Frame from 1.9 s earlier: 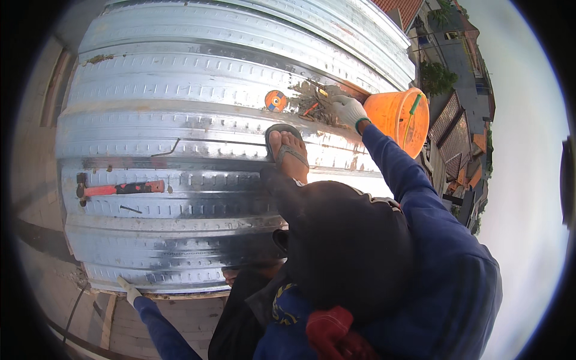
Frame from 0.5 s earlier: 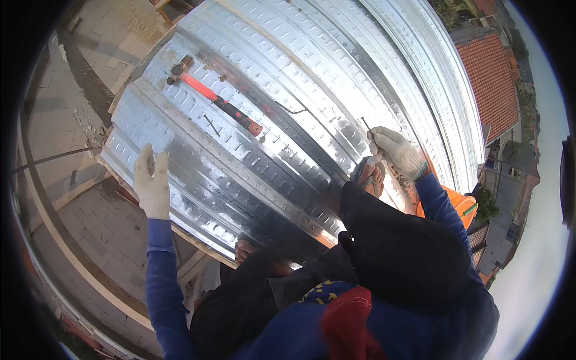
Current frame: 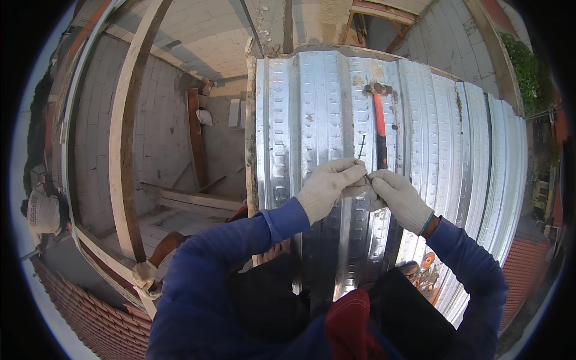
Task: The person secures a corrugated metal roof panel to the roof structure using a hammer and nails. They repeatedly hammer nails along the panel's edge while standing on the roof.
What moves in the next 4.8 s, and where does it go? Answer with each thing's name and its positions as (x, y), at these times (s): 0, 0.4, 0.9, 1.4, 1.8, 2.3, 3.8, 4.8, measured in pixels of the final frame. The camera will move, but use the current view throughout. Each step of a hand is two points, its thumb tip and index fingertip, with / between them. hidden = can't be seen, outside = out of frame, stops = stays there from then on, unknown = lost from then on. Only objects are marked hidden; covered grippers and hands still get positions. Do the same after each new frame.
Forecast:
red-handled hammer: (380, 121) (382, 123) (385, 126) (388, 116) (298, 68) (305, 35) (302, 42) (295, 74)
steel nail: (366, 179) (258, 74) (265, 61) hidden hidden hidden (254, 61) hidden
left hand: (359, 168)/(367, 172) (255, 70)/(252, 70) (268, 54)/(265, 52) (267, 58)/(265, 56) (273, 59)/(270, 57) (274, 60)/(270, 58) (280, 102)/(243, 99) (283, 100)/(247, 97)
right hand: (375, 180)/(366, 185) (373, 157)/(391, 146) (379, 160)/(390, 153) (383, 151)/(394, 146) (315, 103)/(324, 105) (303, 77)/(313, 88) (300, 74)/(301, 96) (300, 96)/(305, 113)

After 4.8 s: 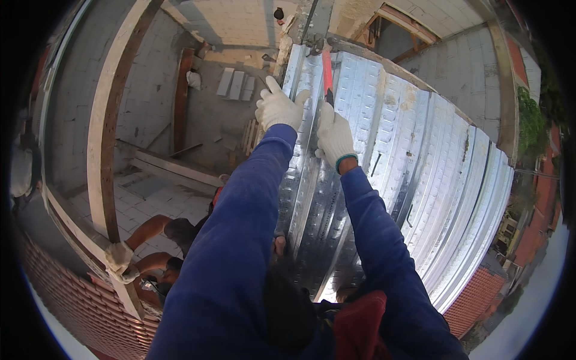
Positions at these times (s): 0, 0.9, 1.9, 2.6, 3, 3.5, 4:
red-handled hammer: (328, 74) (324, 45) (396, 153) (396, 153) (396, 150) (326, 183) (314, 185)
steel nail: (375, 165) (375, 165) (374, 155) (304, 204) (273, 178) hidden hidden
left hand: (303, 96)/(263, 81) (299, 95)/(259, 82) (286, 102)/(259, 81) (297, 192)/(303, 193) (272, 174)/(273, 171) (278, 178)/(280, 175) (278, 180)/(278, 175)
right hand: (333, 102)/(329, 119) (319, 88)/(321, 106) (369, 159)/(373, 161) (317, 197)/(322, 187) (386, 172)/(396, 170) (336, 214)/(343, 208) (329, 219)/(336, 217)

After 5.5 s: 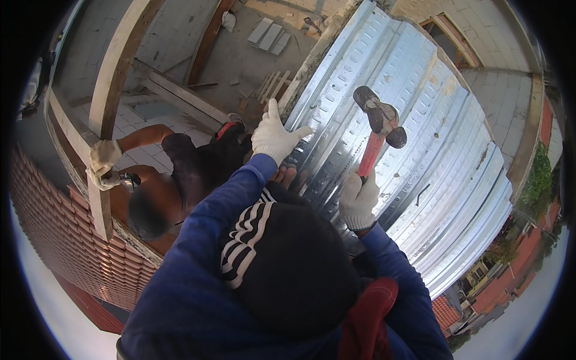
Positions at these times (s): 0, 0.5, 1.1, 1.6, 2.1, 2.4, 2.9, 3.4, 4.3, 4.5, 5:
red-handled hammer: (373, 148) (334, 132) (337, 139) (419, 169) (381, 185) stops
steel nail: hidden hidden hidden hidden hidden hidden hidden hidden (420, 247) (438, 214) (429, 137)
left hand: (308, 133)/(269, 101) (306, 132)/(269, 102) (309, 137)/(270, 101) (300, 131)/(266, 98) (296, 126)/(266, 97) (288, 112)/(261, 86) (399, 128)/(419, 97) (407, 145)/(423, 116) (429, 183)/(446, 149) (434, 184)/(446, 148) (440, 147)/(425, 139)
right hand: (351, 171)/(347, 166) (342, 161)/(349, 163) (341, 164)/(349, 166) (418, 202)/(422, 200) (419, 223)/(421, 218) (409, 285)/(406, 286) (399, 276)/(401, 283) (356, 289)/(357, 290) (420, 252)/(421, 247) (439, 221)/(436, 216) (429, 193)/(429, 195)

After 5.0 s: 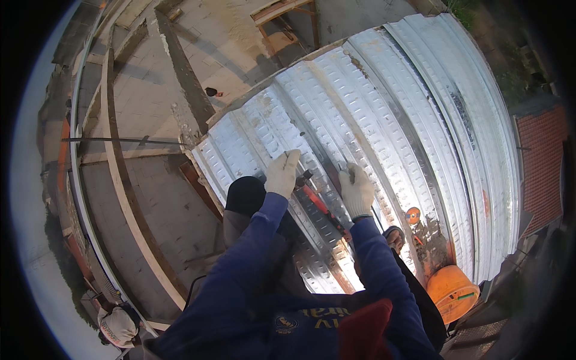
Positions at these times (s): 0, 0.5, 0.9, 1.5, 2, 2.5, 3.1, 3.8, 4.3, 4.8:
red-handled hammer: (320, 203) (320, 203) (320, 203) (320, 203) (319, 190) (373, 138) (377, 134) (354, 128) (274, 95) (274, 105)
steel nail: (287, 158) hidden hidden hidden hidden hidden (243, 111) hidden hidden hidden
left hand: (295, 154)/(294, 156) (234, 142)/(232, 142) (231, 143)/(233, 139) (235, 143)/(238, 142) (235, 141)/(236, 141) (236, 140)/(235, 141) (248, 107)/(245, 101) (264, 91)/(265, 90) stops
right hand: (342, 173)/(351, 167) (357, 171)/(381, 162) (350, 174)/(379, 164) (349, 170)/(379, 160) (319, 201)/(331, 200) (373, 144)/(374, 160) (375, 140)/(380, 156) (347, 140)/(353, 146) (276, 122)/(285, 122) (279, 123)/(289, 128)

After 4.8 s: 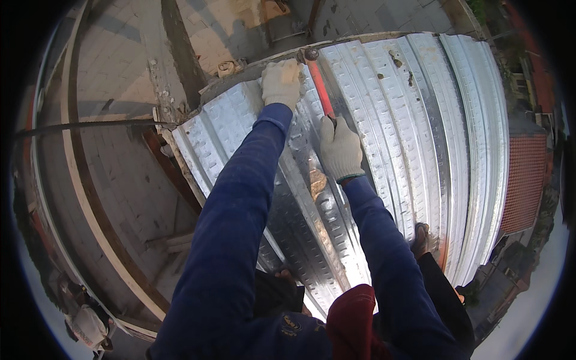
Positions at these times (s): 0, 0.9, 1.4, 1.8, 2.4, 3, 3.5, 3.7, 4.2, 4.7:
red-handled hammer: (320, 90) (323, 87) (336, 84) (345, 100) (318, 90) (318, 89) (420, 131) (414, 158) (405, 166) (405, 166)
bent metal wire: (387, 209) (387, 209) (387, 209) (387, 209) (387, 209) (387, 209) (387, 209) (387, 209) (374, 206) (434, 189)
left hand: (297, 70)/(296, 66) (279, 108)/(265, 89) (266, 108)/(263, 91) (266, 107)/(263, 89) (271, 106)/(268, 89) (271, 107)/(268, 89) (267, 107)/(265, 89) (267, 107)/(266, 89) (262, 108)/(260, 90) (259, 108)/(257, 88)
right hand: (328, 119)/(334, 126) (324, 117)/(324, 130) (326, 114)/(320, 122) (342, 133)/(342, 138) (322, 119)/(326, 128) (322, 110)/(330, 117) (419, 158)/(425, 158) (411, 181)/(419, 177) (356, 210)/(360, 206) (402, 191)/(394, 195)

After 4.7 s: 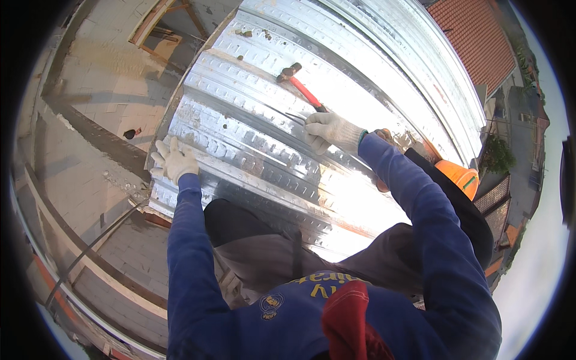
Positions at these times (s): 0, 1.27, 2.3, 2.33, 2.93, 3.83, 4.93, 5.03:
orange bucket: (458, 180) (458, 180) (445, 201) (443, 206) (400, 235) stops
steel nail: hidden hidden hidden hidden hidden hidden (378, 136) (367, 134)
left hand: (183, 150)/(173, 139) (294, 125)/(281, 94) unknown
right hand: (307, 127)/(306, 134) (414, 181)/(416, 180) (437, 231)/(434, 229) (435, 237)/(433, 235) (454, 212)/(457, 209) (426, 180)/(424, 179) (380, 145)/(377, 140) (374, 141)/(369, 135)

